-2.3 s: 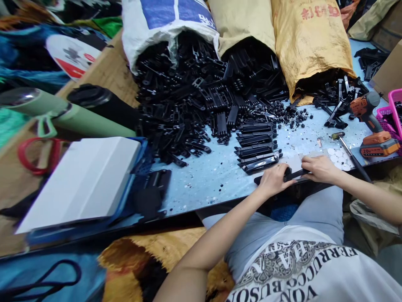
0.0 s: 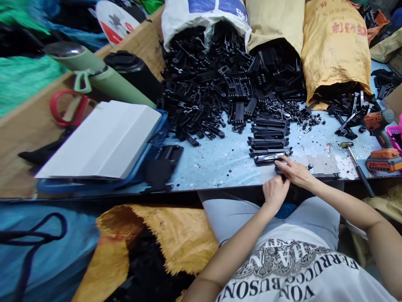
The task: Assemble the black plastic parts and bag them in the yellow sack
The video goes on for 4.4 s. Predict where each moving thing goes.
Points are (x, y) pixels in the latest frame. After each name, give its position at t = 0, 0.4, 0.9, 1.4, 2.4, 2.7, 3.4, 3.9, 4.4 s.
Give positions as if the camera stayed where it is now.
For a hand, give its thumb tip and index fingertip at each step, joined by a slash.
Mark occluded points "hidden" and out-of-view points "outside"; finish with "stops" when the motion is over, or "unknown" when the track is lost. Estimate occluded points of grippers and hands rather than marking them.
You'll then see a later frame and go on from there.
orange cordless drill: (382, 139) (382, 139) (382, 139) (382, 139) (382, 139) (382, 139) (383, 141) (347, 122) (297, 96)
black plastic hinged arm piece: (288, 170) (289, 170) (294, 169) (295, 174) (288, 193) (289, 233) (267, 170) (266, 174) (266, 174)
black plastic base strip: (322, 176) (322, 176) (317, 174) (317, 174) (308, 199) (312, 243) hidden hidden hidden
left hand: (286, 178)/(282, 183) (288, 176)/(283, 182) (307, 181)/(304, 167) (306, 181)/(303, 168) (292, 187)/(285, 193) (283, 222)/(290, 233) (285, 170)/(277, 153) (287, 130)/(277, 121) (297, 140)/(285, 126)
right hand: (282, 173)/(274, 164) (282, 171)/(275, 165) (310, 179)/(309, 164) (312, 179)/(308, 167) (314, 212)/(320, 193) (321, 246)/(310, 227) (367, 134)/(380, 130) unknown

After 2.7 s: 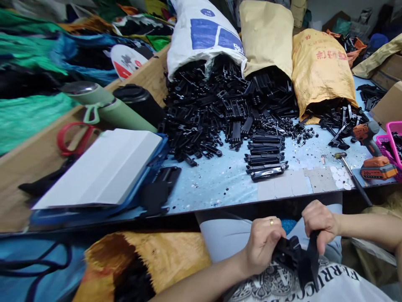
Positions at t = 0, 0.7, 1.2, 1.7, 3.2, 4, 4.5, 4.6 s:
orange cordless drill: (373, 149) (373, 149) (337, 135) (291, 116) (268, 141) (257, 163) (303, 122) (306, 121)
black plastic hinged arm piece: (288, 250) (265, 186) (260, 188) stops
left hand: (279, 237)/(288, 249) (283, 184)/(274, 168) (283, 145)/(273, 137) (293, 153)/(281, 141) (293, 174)/(279, 158) (293, 173)/(280, 158) (281, 195)/(273, 168) (279, 194)/(273, 169)
right hand: (319, 261)/(309, 242) (358, 143)/(370, 139) unknown

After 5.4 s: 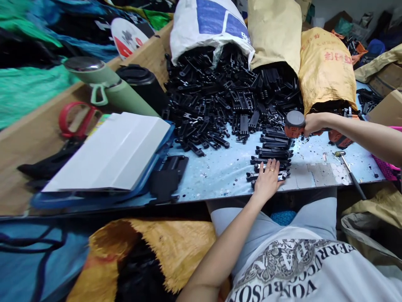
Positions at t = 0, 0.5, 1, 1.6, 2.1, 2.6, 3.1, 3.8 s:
orange cordless drill: (314, 128) (315, 140) (318, 151) (359, 154) (367, 147) (374, 147) (370, 153) (370, 153)
left hand: (284, 180)/(280, 162) (285, 180)/(280, 162) (285, 181)/(280, 166) (286, 178)/(284, 170) stops
right hand: (307, 139)/(307, 136) (307, 153)/(307, 150) (309, 166)/(309, 163) (345, 154)/(344, 146) (358, 140)/(361, 143) (364, 140)/(367, 139) (309, 141)/(310, 137) (282, 139)/(278, 134)

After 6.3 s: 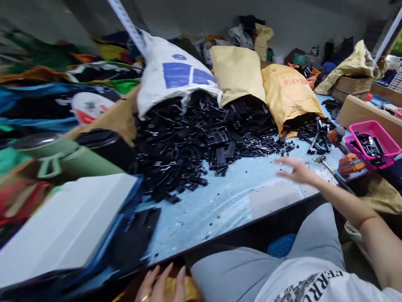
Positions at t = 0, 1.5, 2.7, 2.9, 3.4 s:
black plastic hinged arm piece: hidden hidden (229, 197) (240, 196) (263, 192)
black plastic base strip: hidden hidden (255, 155) (286, 192) (280, 180)
left hand: (196, 260)/(178, 241) (180, 158)/(160, 157) (226, 197)/(234, 194) (256, 197)/(263, 196) (264, 195)/(265, 187)
right hand: (282, 171)/(276, 160) (292, 191)/(290, 190) (266, 160)/(264, 155) (295, 185)/(289, 180) (281, 178)/(277, 173)

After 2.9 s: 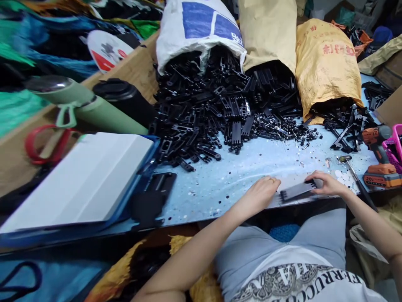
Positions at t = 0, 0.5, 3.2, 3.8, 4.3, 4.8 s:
black plastic hinged arm piece: (251, 185) (276, 186) (290, 182) (290, 180) (293, 179) (295, 179)
black plastic base strip: (300, 190) (296, 175) (309, 169) stops
left hand: (268, 190)/(276, 190) (277, 189)/(279, 181) (290, 184)/(288, 176) (291, 182)/(288, 174) unknown
right hand: (311, 186)/(306, 178) (298, 175)/(294, 166) (309, 174)/(311, 169) stops

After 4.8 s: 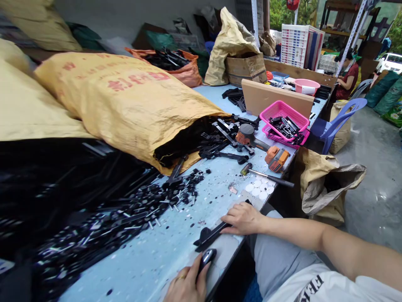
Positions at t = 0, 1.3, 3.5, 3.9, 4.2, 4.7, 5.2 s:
black plastic hinged arm piece: (205, 262) (193, 301) hidden (190, 278) (198, 277) (195, 285) (207, 268)
black plastic base strip: (220, 229) (235, 254) (236, 233) (236, 233) (236, 233) (236, 233) (239, 229)
left hand: (206, 265)/(204, 255) (231, 273)/(211, 264) unknown
right hand: (219, 238)/(225, 221) (231, 265)/(240, 250) (205, 190)/(201, 189) (206, 193)/(204, 191) (207, 228)/(207, 225) (217, 245)/(213, 249) (233, 248)/(215, 245)

